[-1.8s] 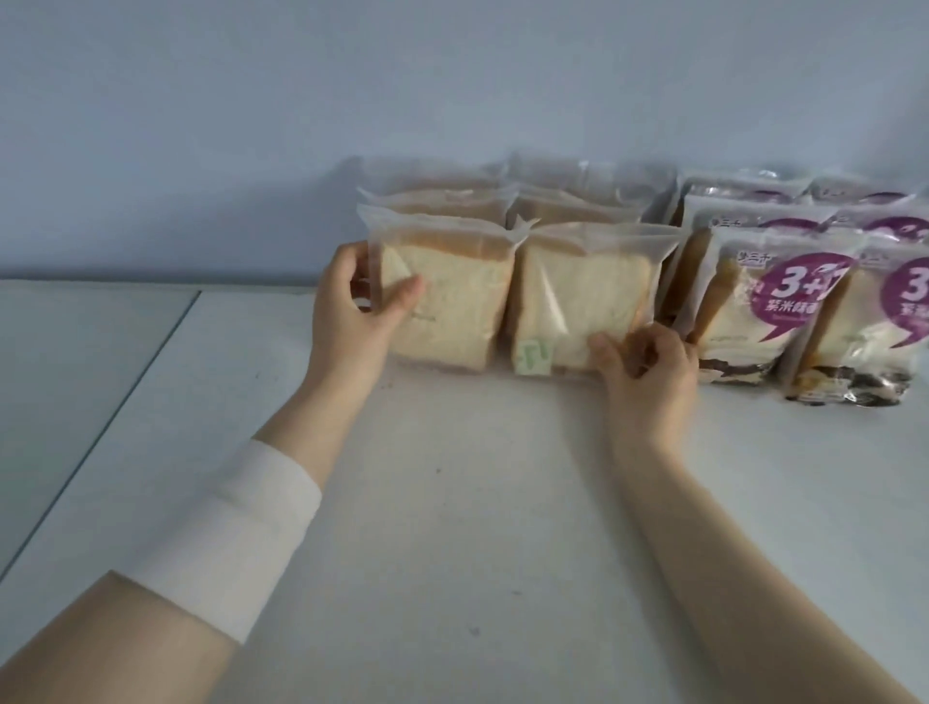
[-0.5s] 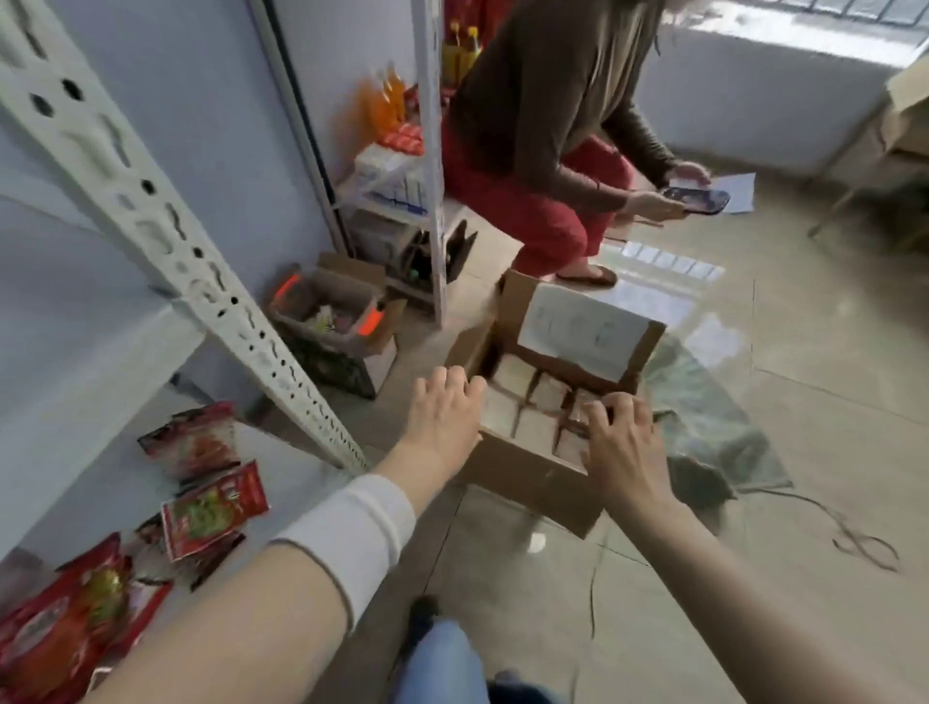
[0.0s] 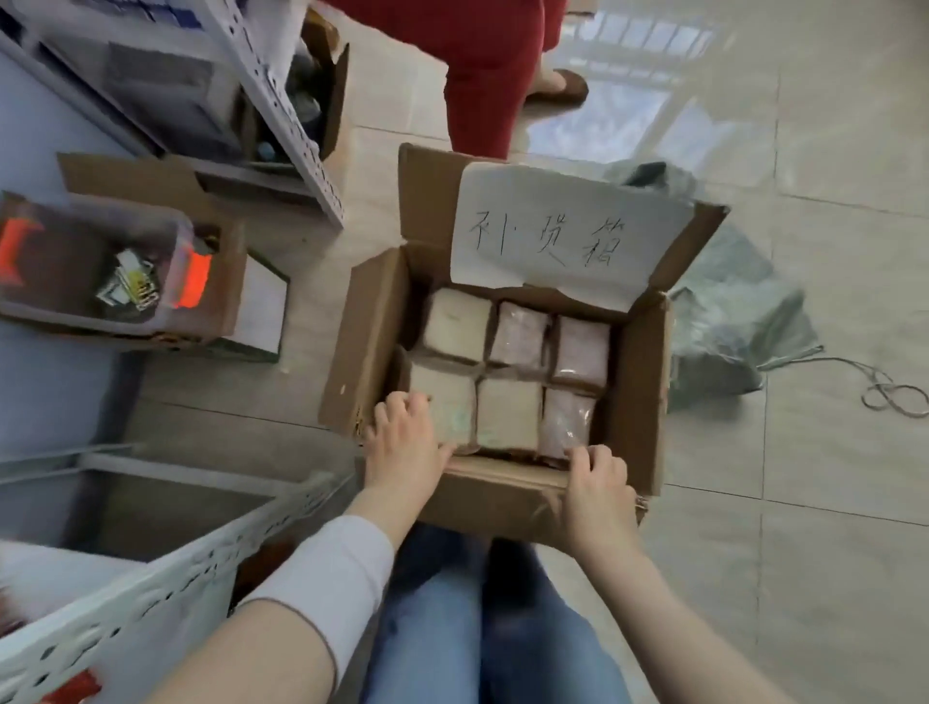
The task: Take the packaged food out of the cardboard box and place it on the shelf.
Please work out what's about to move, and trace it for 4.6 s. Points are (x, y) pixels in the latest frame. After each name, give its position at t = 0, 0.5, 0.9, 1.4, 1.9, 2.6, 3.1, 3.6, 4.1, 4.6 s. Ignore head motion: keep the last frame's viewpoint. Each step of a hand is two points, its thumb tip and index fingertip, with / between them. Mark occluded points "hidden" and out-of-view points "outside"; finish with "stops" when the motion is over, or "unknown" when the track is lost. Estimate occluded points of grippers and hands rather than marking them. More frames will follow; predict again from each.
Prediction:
white bread packet: (509, 415) (507, 416) (545, 402) hidden hidden hidden hidden hidden hidden hidden
left hand: (454, 438)/(425, 387) (446, 396)/(402, 370) (420, 367)/(387, 350) unknown
right hand: (548, 486)/(567, 452) (503, 440)/(534, 435) (550, 429)/(572, 425) unknown

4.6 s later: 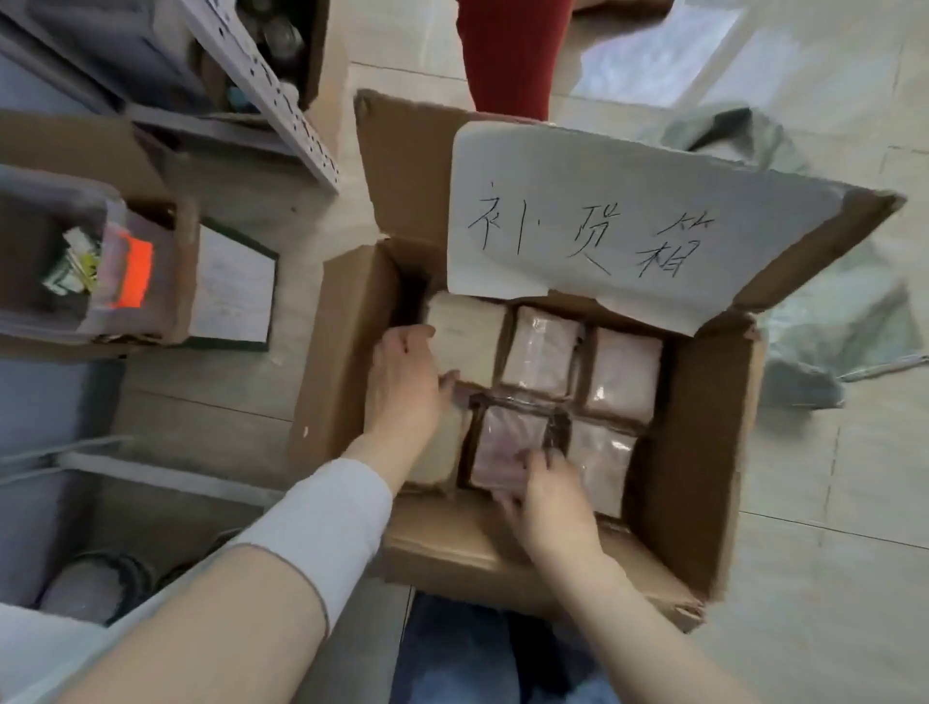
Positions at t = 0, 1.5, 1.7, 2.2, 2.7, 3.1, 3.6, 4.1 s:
white bread packet: (464, 337) (342, 577) hidden hidden hidden hidden hidden hidden
white bread packet: (440, 443) (611, 645) hidden hidden hidden hidden hidden hidden
left hand: (451, 367)/(426, 323) (260, 587)/(238, 537) unknown
right hand: (501, 488)/(521, 448) (637, 684)/(647, 660) outside unknown

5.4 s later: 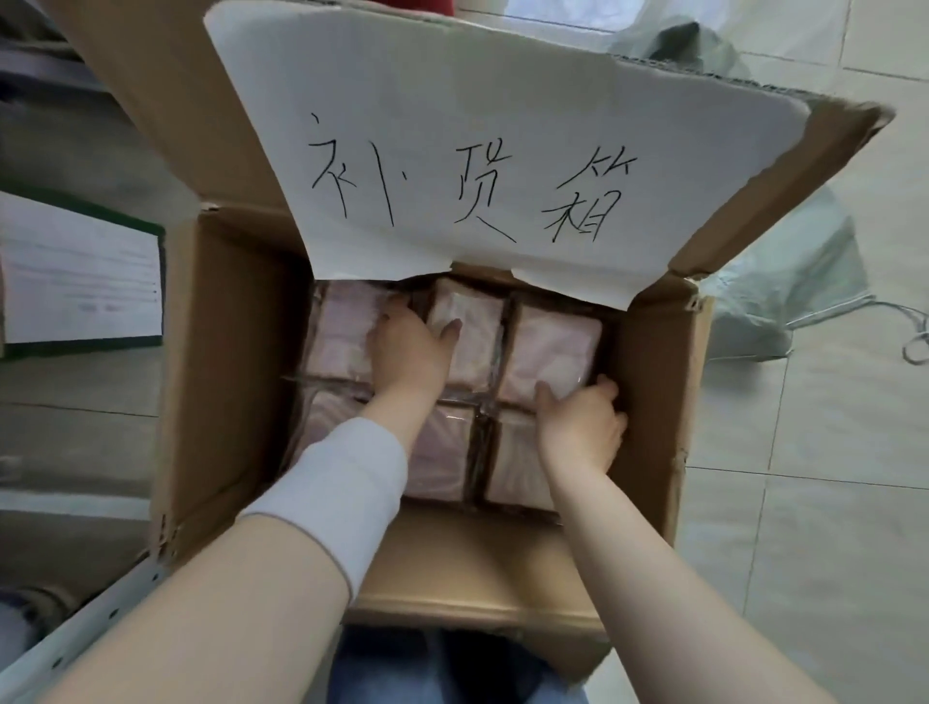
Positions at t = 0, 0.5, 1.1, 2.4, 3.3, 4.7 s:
purple swirl bread packet: (467, 334) (389, 442) hidden hidden hidden hidden
purple swirl bread packet: (549, 356) (565, 501) hidden hidden hidden hidden
left hand: (452, 318)/(406, 298) (365, 431)/(332, 407) unknown
right hand: (548, 379)/(604, 378) (561, 536)/(589, 512) unknown

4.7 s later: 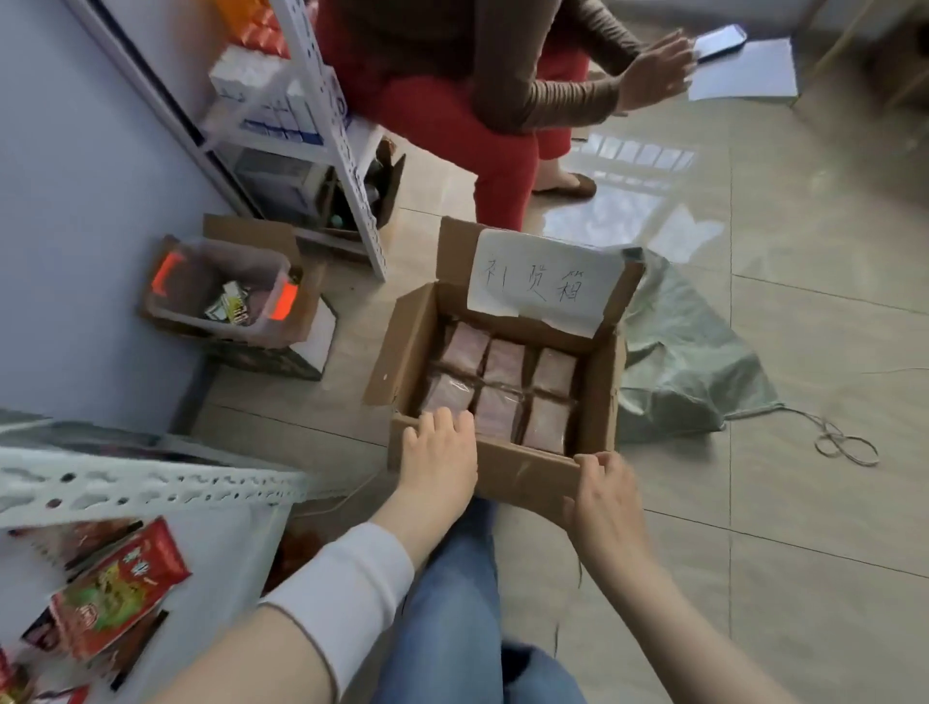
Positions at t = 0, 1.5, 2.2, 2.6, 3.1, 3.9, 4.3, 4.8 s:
purple swirl bread packet: (553, 372) (545, 381) outside hidden hidden hidden hidden hidden
left hand: (470, 453)/(464, 423) (455, 348)/(434, 345) unknown
right hand: (571, 493)/(578, 455) (544, 391)/(563, 397) outside unknown

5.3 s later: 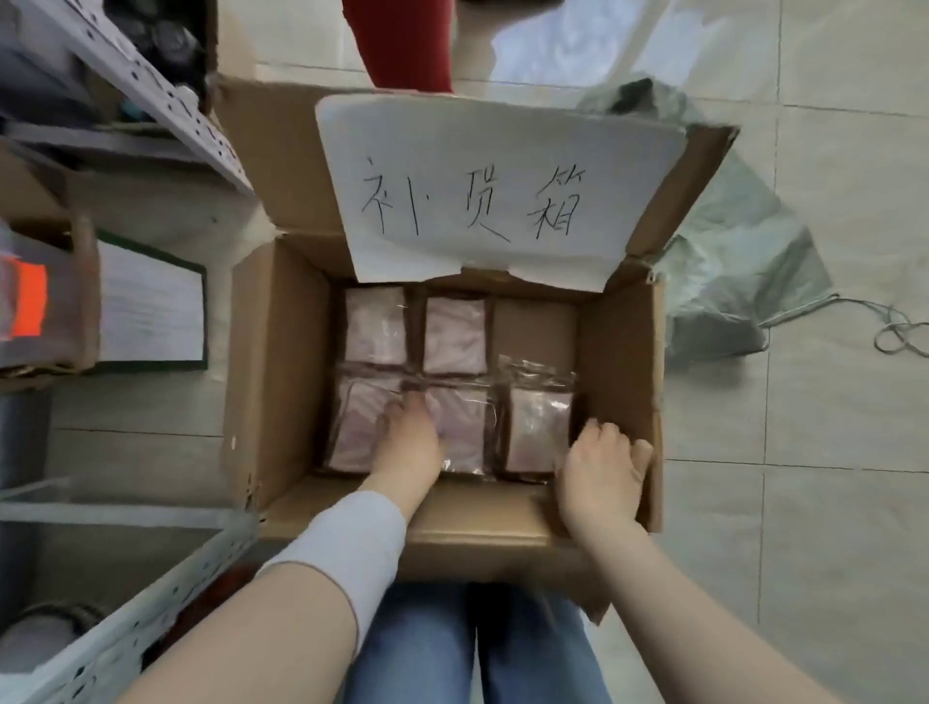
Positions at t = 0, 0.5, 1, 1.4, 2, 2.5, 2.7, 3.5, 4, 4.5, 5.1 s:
purple swirl bread packet: (459, 425) (467, 427) (437, 406) hidden hidden hidden hidden hidden hidden hidden hidden
left hand: (440, 426)/(414, 395) (447, 404)/(428, 399) (419, 394)/(392, 375) unknown
right hand: (566, 447)/(588, 422) (540, 452)/(574, 424) (552, 448)/(573, 428) unknown

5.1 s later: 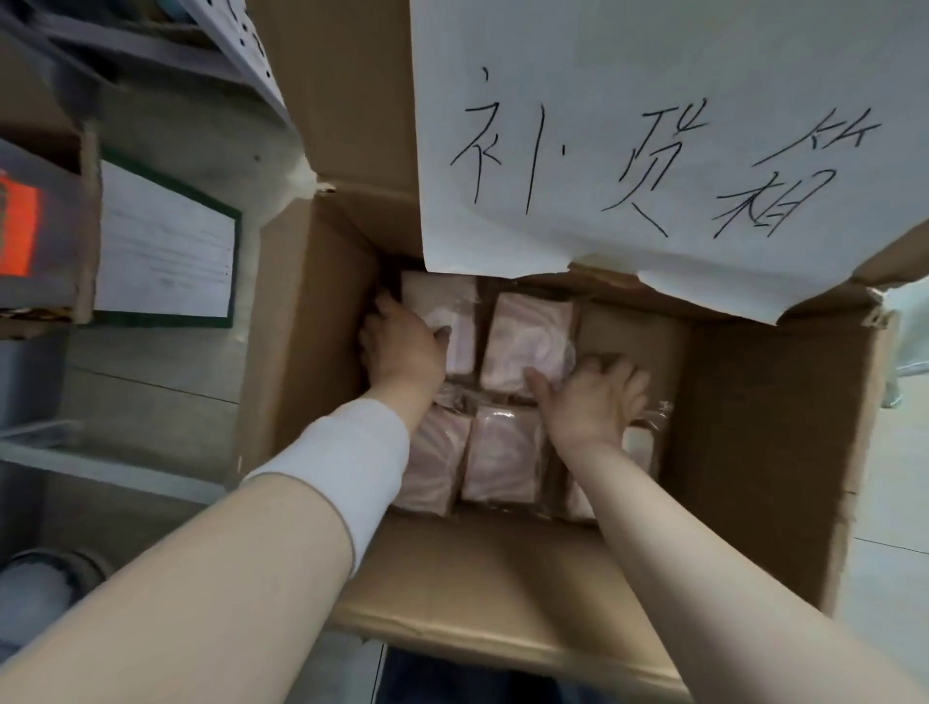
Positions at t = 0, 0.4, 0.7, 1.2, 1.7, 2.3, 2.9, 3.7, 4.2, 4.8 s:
purple swirl bread packet: (441, 319) (459, 327) (396, 430) hidden hidden hidden hidden hidden hidden hidden
purple swirl bread packet: (527, 344) (586, 374) (646, 564) hidden hidden hidden hidden hidden hidden hidden
purple swirl bread packet: (624, 464) (624, 464) (624, 464) (624, 464) (624, 464) (624, 464) (624, 464) (624, 464) (624, 464) (600, 463)
left hand: (442, 325)/(378, 295) (461, 318)/(417, 294) (371, 432)/(320, 409) unknown
right hand: (534, 361)/(585, 368) (582, 384)/(605, 403) (645, 590)/(649, 566) unknown

